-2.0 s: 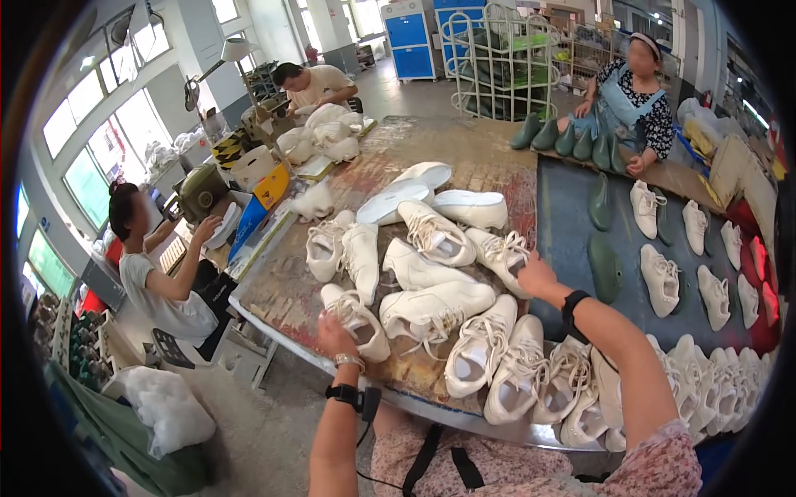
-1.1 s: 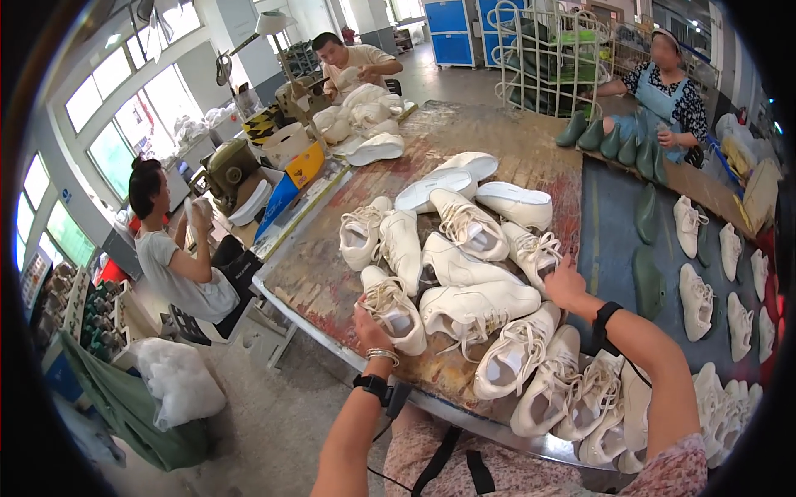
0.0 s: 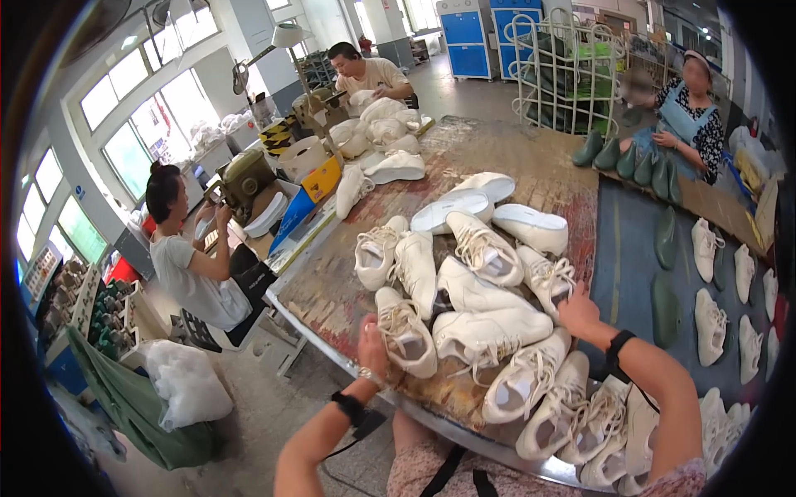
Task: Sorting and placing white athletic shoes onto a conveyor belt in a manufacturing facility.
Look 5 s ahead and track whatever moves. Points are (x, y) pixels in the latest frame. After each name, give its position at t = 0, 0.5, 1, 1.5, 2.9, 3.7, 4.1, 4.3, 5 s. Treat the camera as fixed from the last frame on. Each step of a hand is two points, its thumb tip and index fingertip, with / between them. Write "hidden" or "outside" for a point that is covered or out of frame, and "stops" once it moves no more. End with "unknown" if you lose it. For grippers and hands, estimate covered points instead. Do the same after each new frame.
white lace-up sneaker: (352, 190) (343, 194) (322, 203) (432, 267) (677, 247) stops
white lace-up sneaker: (532, 229) (532, 229) (532, 229) (532, 229) (533, 224) (663, 323) (668, 321) (682, 318) (682, 318)
white lace-up sneaker: (490, 335) (490, 335) (490, 335) (490, 335) (490, 335) (490, 335) (490, 335) (490, 335) (481, 355)
left hand: (372, 321)/(377, 311) (340, 218)/(319, 212) (308, 236)/(310, 233) (425, 359)/(425, 335) (387, 456)/(393, 448) (418, 453)/(424, 447) (404, 399)/(397, 384) (418, 373)/(396, 347) (418, 373)/(404, 342)
right hand: (566, 303)/(583, 283) (575, 318)/(587, 289) (568, 315)/(586, 290) (527, 343)/(529, 285) (544, 219)/(551, 212) (677, 336)/(682, 320) (666, 344)/(672, 308) (634, 335)/(633, 313) (491, 353)/(463, 342)

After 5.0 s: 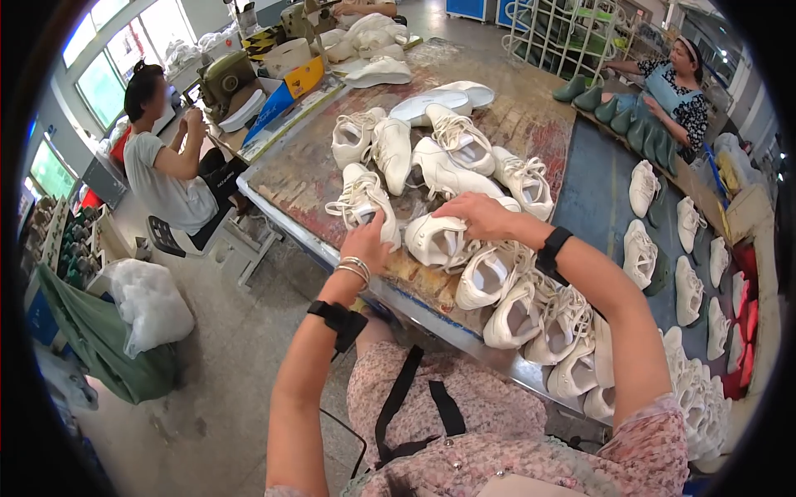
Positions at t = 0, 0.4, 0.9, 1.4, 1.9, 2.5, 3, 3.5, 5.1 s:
white lace-up sneaker: (453, 173) (453, 173) (448, 175) (463, 179) (558, 178) (607, 159) (593, 146) (624, 165) (624, 165)
left hand: (391, 246)/(380, 212) (392, 255)/(387, 234) (394, 253)/(390, 234) (397, 252)/(392, 232) (393, 253)/(385, 234) (375, 263)/(364, 244) (377, 267)/(371, 241) (392, 256)/(380, 244) (396, 246)/(383, 234)
right hand: (465, 232)/(439, 214) (454, 205)/(428, 179) (487, 181)/(490, 167) (499, 144)/(496, 151) (591, 176)/(582, 184) (624, 176)/(615, 186) (584, 172)/(587, 170) (519, 156)/(518, 139) (533, 215)/(532, 198)

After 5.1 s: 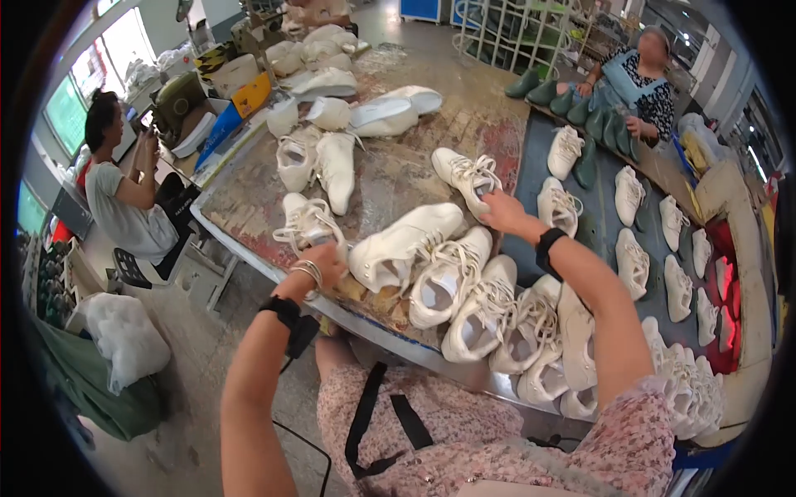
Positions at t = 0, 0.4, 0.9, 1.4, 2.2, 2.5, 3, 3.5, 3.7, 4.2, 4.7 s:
white lace-up sneaker: (468, 180) (475, 165) (480, 153) (483, 163) (472, 166) stops
left hand: (345, 267)/(331, 255) (345, 268)/(330, 255) (346, 270)/(330, 260) (343, 271)/(328, 259) (349, 273)/(333, 260) (347, 276)/(334, 266) (353, 286)/(342, 268) stops
right hand: (486, 220)/(483, 203) (512, 176)/(507, 158) (444, 159)/(450, 130) (480, 176)/(487, 156) (467, 200)/(499, 180) (462, 196)/(493, 176) (466, 209)/(494, 176) (467, 207)/(496, 174) unknown

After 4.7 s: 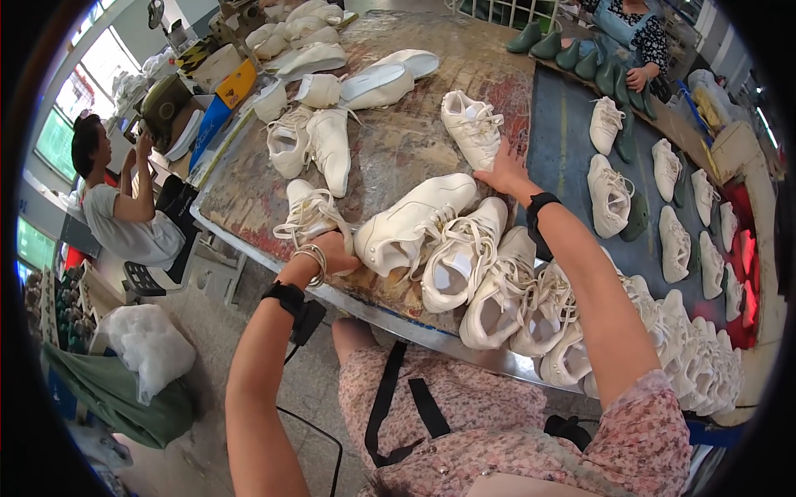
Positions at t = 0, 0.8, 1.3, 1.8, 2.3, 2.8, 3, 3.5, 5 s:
white lace-up sneaker: (473, 129) (473, 130) (466, 131) (465, 130) (464, 128) (459, 127) (460, 127) (558, 105) (566, 99)
white lace-up sneaker: (315, 215) (315, 215) (311, 217) (313, 218) (312, 219) (306, 219) (307, 217) (306, 226) (305, 233)
left hand: (359, 265)/(345, 258) (358, 264)/(344, 258) (354, 265)/(342, 257) (354, 264)/(345, 254) (353, 263)/(343, 253) (351, 262)/(345, 247) (356, 263)/(345, 246) (349, 274)/(326, 267) (351, 283)/(326, 284)
right hand: (477, 177)/(507, 137) (477, 177)/(506, 138) (472, 177)/(502, 138) (475, 177)/(505, 139) (473, 177)/(504, 141) (469, 175)/(504, 137) (470, 174)/(503, 138) (551, 129)/(579, 122) (552, 114)/(580, 113)

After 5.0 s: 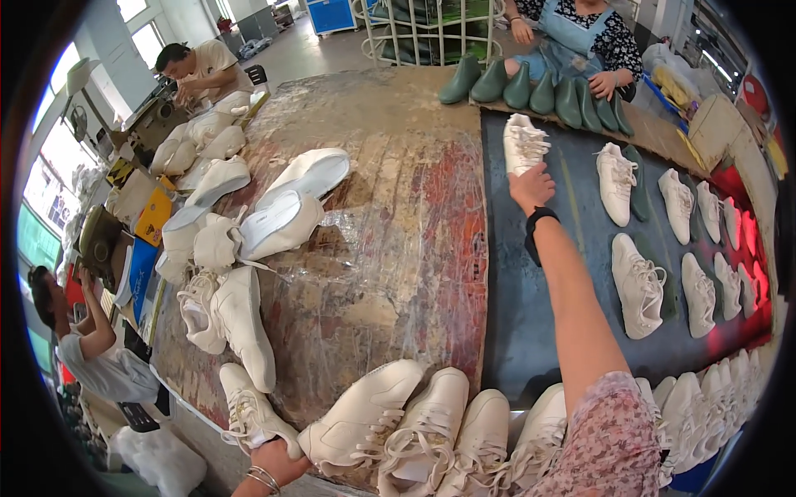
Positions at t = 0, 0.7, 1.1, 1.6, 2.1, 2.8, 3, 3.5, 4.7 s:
white lace-up sneaker: (525, 145) (513, 149) (509, 157) (532, 171) stops
white lace-up sneaker: (255, 411) (255, 409) (258, 400) (263, 404) (261, 396) (250, 402) (256, 395) (253, 400) (252, 400)
white lace-up sneaker: (280, 224) (280, 224) (280, 224) (273, 227) (337, 228) (412, 271) (513, 248) (529, 276) (554, 303)
left hand: (315, 457)/(293, 453) (311, 454)/(284, 442) (316, 446)/(291, 435) (318, 445)/(310, 441) (317, 438)/(307, 429) (308, 431)/(293, 417) (310, 430)/(293, 415) (308, 431)/(292, 417) (305, 426)/(286, 412)
right hand: (512, 176)/(546, 165) (500, 183)/(534, 168) (503, 191)/(511, 184) (328, 236)/(293, 192) (352, 218)/(366, 223) (444, 275)/(442, 269) (516, 262)/(512, 254) (540, 276)/(540, 264) (312, 366)/(324, 359)

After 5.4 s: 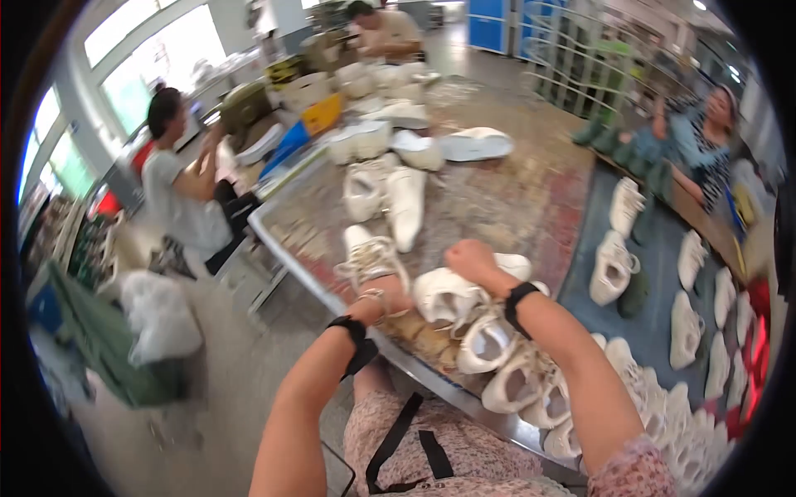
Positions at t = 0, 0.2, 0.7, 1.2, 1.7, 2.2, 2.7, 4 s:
white lace-up sneaker: (373, 261) (373, 259) (377, 265) (384, 270) (402, 310) (387, 278) (388, 286) (378, 293)
white lace-up sneaker: (398, 116) (398, 116) (398, 116) (398, 116) (391, 114) (483, 155) (504, 231) (504, 231)
left hand: (410, 305)/(389, 291) (409, 299)/(396, 293) (413, 304)/(400, 298) (414, 308)/(409, 309) (418, 319)/(406, 321) (424, 305)/(406, 310) (427, 311)/(407, 316) (341, 142)/(331, 158)
right hand: (447, 254)/(452, 261) (448, 252)/(453, 261) (452, 258)/(456, 263) (452, 168)/(460, 176) (413, 123)/(417, 102) (506, 180)/(507, 137) (495, 124)/(510, 113) (436, 137)/(443, 127)

